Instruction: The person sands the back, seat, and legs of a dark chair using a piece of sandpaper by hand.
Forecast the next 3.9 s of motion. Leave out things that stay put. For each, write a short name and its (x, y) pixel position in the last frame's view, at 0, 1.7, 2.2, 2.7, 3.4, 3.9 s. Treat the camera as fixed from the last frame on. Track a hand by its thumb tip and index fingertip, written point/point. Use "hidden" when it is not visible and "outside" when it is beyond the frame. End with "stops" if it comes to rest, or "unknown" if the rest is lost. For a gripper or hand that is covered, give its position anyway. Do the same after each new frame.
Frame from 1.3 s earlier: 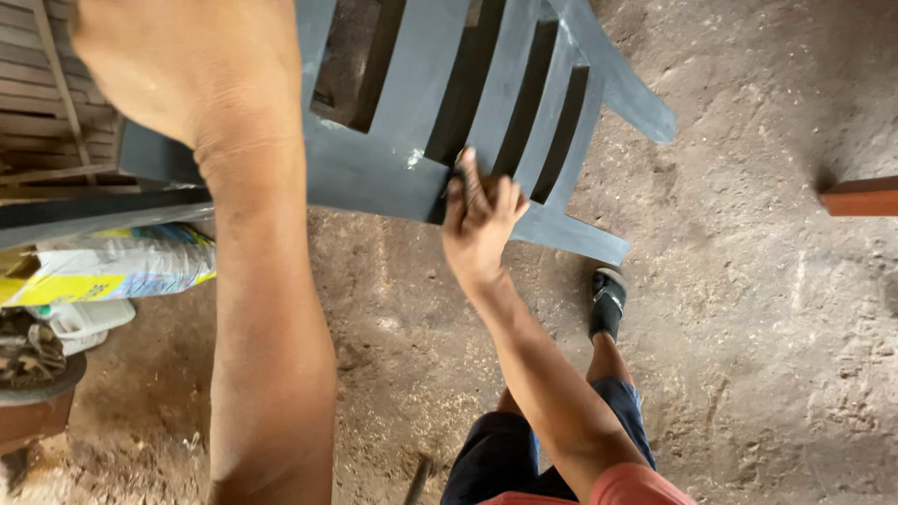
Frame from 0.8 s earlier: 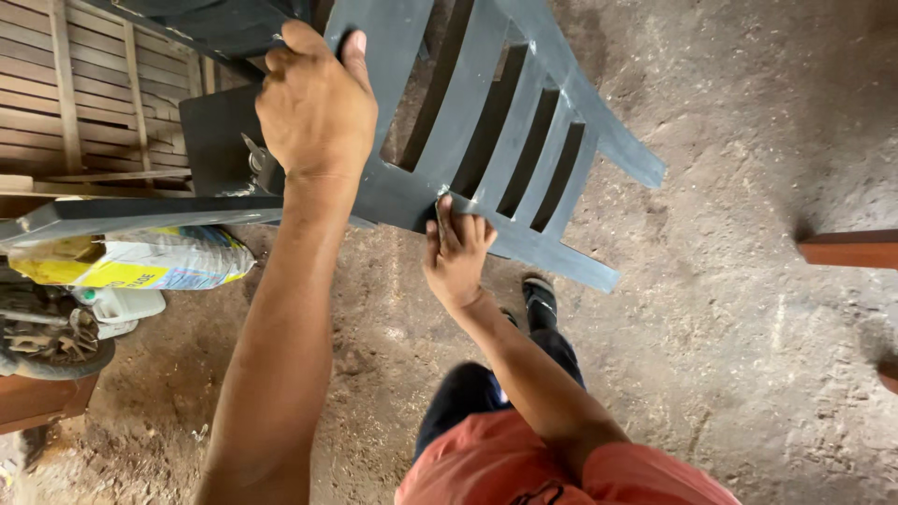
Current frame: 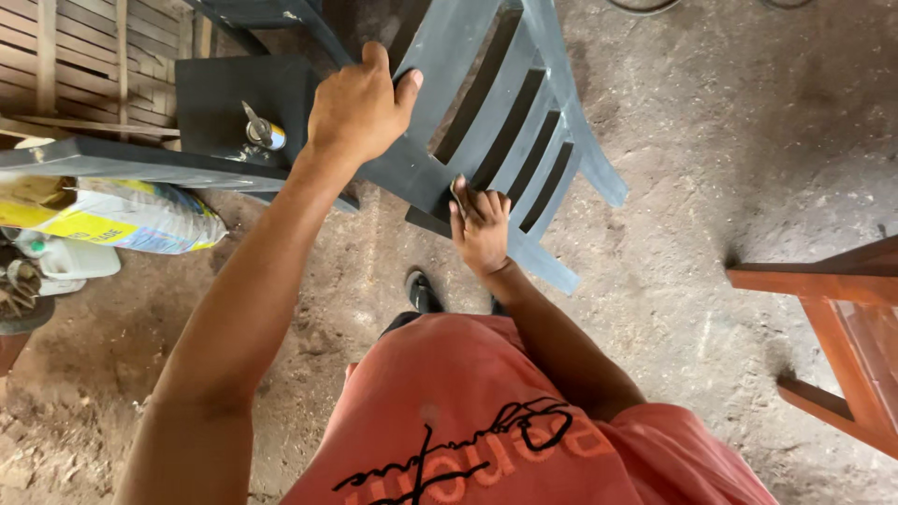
dark gray slat-back chair: (494, 123) hidden (464, 131) (452, 134) (435, 138) (427, 143)
piece of sandpaper: (463, 201) (455, 187) (449, 201) (417, 181) (412, 181) (408, 200)
right hand: (454, 204)/(459, 180) (450, 189)/(456, 185) (444, 210)/(437, 191) (432, 201)/(413, 177) (408, 187)/(397, 165) (414, 202)/(388, 182)

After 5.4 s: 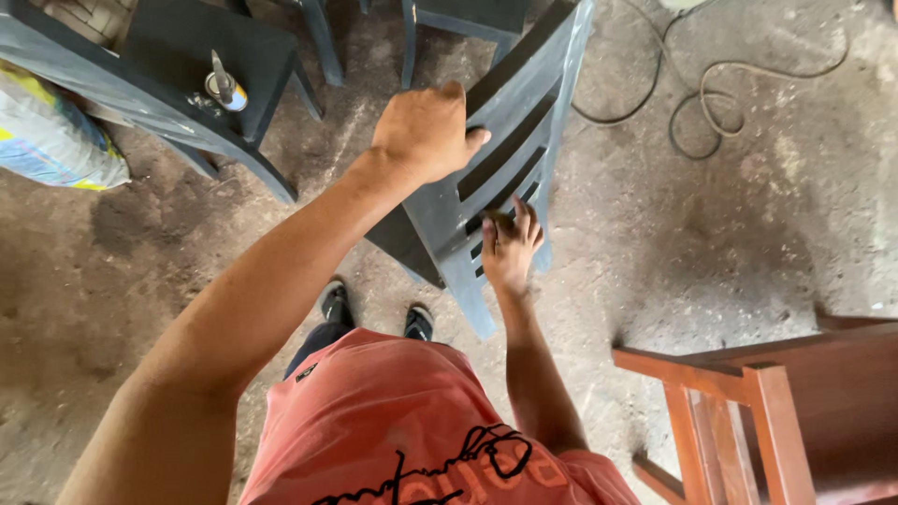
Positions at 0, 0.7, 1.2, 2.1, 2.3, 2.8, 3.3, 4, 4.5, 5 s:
dark gray slat-back chair: (484, 196) (451, 212) (478, 228) (499, 287) (492, 276) (494, 264) (391, 275) (375, 296) (438, 294) (505, 219)
piece of sandpaper: (498, 222) (540, 168) (570, 178) (564, 160) (564, 157) (564, 250) (498, 322) (437, 340) (548, 336) (664, 261)
left hand: (485, 139)/(446, 111) (497, 253)/(511, 198) (529, 265)/(523, 225) (511, 250)/(529, 201) (508, 246)/(533, 202) (497, 292)/(495, 247) (446, 358)/(448, 315) (299, 289)/(310, 273) (291, 252)/(307, 268) (425, 179)/(431, 198)
right hand: (490, 227)/(494, 220) (544, 175)/(548, 156) (556, 189)/(572, 178) (539, 162)/(558, 150) (546, 160)/(559, 139) (553, 256)/(558, 258) (494, 335)/(495, 320) (424, 359)/(438, 347) (557, 348)/(542, 340) (685, 271)/(653, 263)

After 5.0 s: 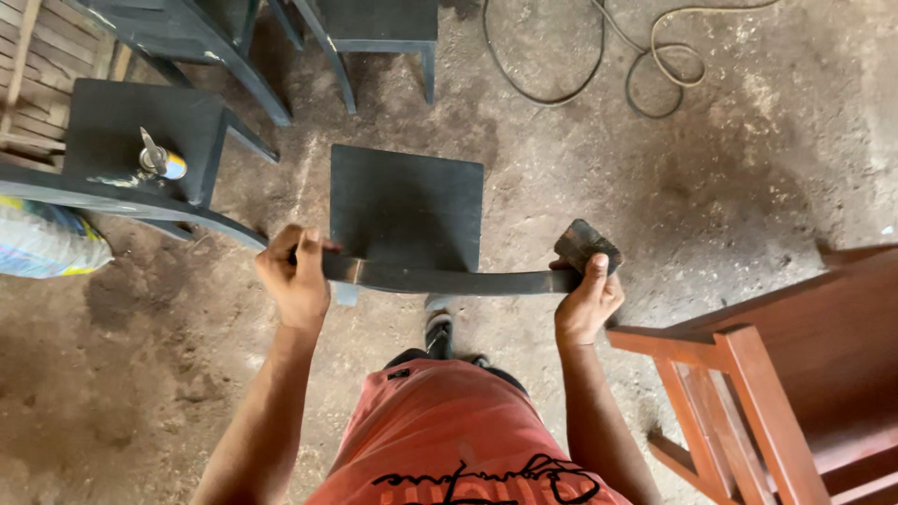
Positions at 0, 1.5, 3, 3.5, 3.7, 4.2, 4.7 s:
dark gray slat-back chair: (410, 245) outside outside outside outside outside outside
piece of sandpaper: (585, 247) outside (593, 52) hidden hidden hidden hidden
long electrical cable: (624, 59) (624, 59) (624, 59) (592, 56) (579, 47) (619, 40) (652, 38)
left hand: (311, 230)/(328, 244) outside outside unknown
right hand: (603, 254)/(578, 250) outside (588, 51)/(590, 43) (566, 105)/(561, 103) (567, 105)/(562, 104) (578, 118)/(566, 110) (681, 12)/outside

